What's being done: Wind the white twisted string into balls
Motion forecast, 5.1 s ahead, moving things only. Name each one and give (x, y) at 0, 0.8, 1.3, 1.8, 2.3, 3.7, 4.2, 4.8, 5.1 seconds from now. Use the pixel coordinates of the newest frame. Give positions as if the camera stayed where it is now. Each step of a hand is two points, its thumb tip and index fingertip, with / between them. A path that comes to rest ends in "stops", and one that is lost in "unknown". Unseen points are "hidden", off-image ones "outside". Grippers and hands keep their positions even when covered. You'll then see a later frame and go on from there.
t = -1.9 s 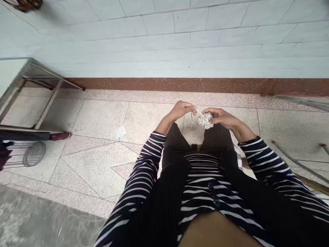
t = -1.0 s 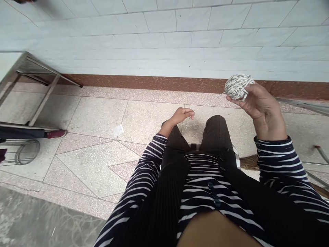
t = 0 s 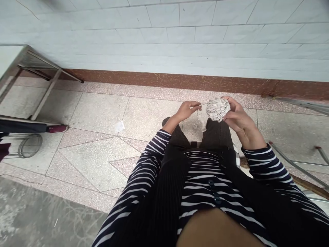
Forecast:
ball of white twisted string: (217, 109) (260, 77) (323, 59) (214, 85) (278, 66) (234, 98) (232, 101) (228, 104) (233, 102)
left hand: (201, 107)/(200, 111) (197, 118)/(195, 120) (176, 108)/(177, 110) (211, 102)/(211, 98) (190, 119)/(191, 122) (202, 112)/(199, 119) (204, 110)/(204, 114) (201, 110)/(203, 109) (193, 113)/(198, 114)
right hand: (219, 116)/(221, 102) (257, 87)/(270, 59) (323, 62)/outside (213, 87)/(220, 75) (272, 74)/(307, 21) (233, 105)/(239, 87) unknown

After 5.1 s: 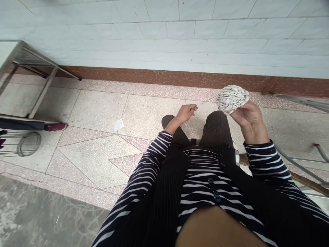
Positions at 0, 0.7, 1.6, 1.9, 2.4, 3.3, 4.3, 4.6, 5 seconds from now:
ball of white twisted string: (232, 99) (221, 98) (281, 57) hidden hidden hidden (231, 82) (220, 89) (207, 121)
left hand: (192, 110)/(197, 111) (212, 109)/(213, 101) (195, 105)/(193, 111) (187, 81)/(187, 86) (191, 93)/(194, 89) (205, 114)/(198, 122) (206, 113)/(202, 118) (206, 113)/(203, 119) (203, 112)/(200, 117)
right hand: (232, 103)/(228, 85) (219, 103)/(219, 91) (280, 63)/(293, 26) unknown

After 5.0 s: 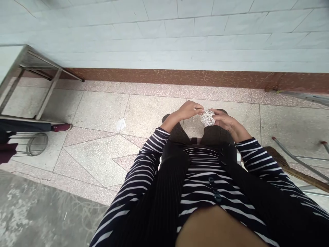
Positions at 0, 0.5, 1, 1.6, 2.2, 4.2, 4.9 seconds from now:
ball of white twisted string: (208, 119) (207, 119) (214, 122) (301, 110) (222, 107) (313, 74) (242, 80)
left hand: (203, 111)/(200, 115) (203, 110)/(205, 112) (195, 109)/(198, 110) (186, 101)/(187, 105) (210, 104)/(214, 96) (187, 98)/(190, 94) (202, 105)/(201, 111)
right hand: (209, 119)/(207, 114) (212, 118)/(209, 113) (216, 127)/(212, 114) (311, 124)/(320, 86) (222, 107)/(220, 97) (319, 83)/(302, 47) (253, 74)/(243, 66)

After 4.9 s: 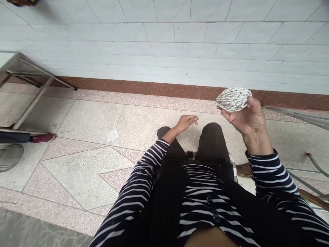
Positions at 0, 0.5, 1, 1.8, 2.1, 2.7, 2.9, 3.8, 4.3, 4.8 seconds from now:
ball of white twisted string: (234, 99) (214, 110) (211, 109) (207, 131) (222, 105) (208, 130) (218, 120) (205, 133) (230, 112) (211, 125)
left hand: (197, 119)/(196, 124) (205, 113)/(206, 109) unknown
right hand: (243, 96)/(234, 87) (217, 111)/(213, 99) (205, 115)/(215, 106) (213, 138)/(207, 124) (218, 108)/(228, 103) (214, 132)/(208, 125) (224, 124)/(219, 111) (208, 134)/(204, 128) (233, 119)/(231, 104) (210, 128)/(211, 118)

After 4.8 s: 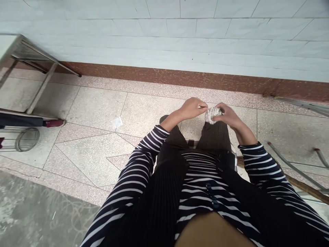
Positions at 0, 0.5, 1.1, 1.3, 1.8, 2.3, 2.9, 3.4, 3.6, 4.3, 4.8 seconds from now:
ball of white twisted string: (213, 115) (217, 118) (242, 104) (251, 97) (256, 91) (293, 82) (318, 79) (260, 93) (291, 86) (231, 99) (250, 92)
left hand: (208, 110)/(203, 117) (204, 110)/(206, 113) (199, 112)/(195, 119) (201, 112)/(195, 120) (195, 116)/(195, 116) (177, 106)/(176, 112) (166, 105)/(169, 104) (219, 109)/(220, 111) (208, 107)/(209, 111) (206, 111)/(207, 102) (202, 111)/(200, 116)
right hand: (212, 117)/(215, 108) (224, 122)/(213, 110) (247, 105)/(237, 91) (258, 98)/(247, 86) (267, 91)/(255, 78) (317, 87)/(289, 72) (288, 86)/(280, 66) (274, 96)/(279, 68) (313, 90)/(301, 73) (240, 103)/(240, 84) (264, 94)/(257, 81)

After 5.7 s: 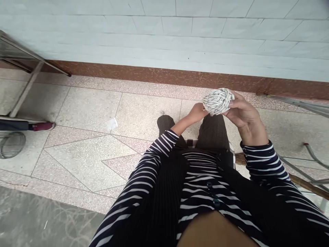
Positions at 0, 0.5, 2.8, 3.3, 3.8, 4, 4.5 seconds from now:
ball of white twisted string: (218, 102) (236, 89) hidden hidden (221, 102) (239, 96) (269, 87)
left hand: (212, 109)/(211, 111) (193, 116)/(193, 120) (196, 31)/(198, 40) (181, 93)/(183, 93) (206, 116)/(203, 123) (196, 119)/(195, 124) (188, 120)/(187, 125)
right hand: (225, 103)/(224, 93) (242, 90)/(247, 87) unknown

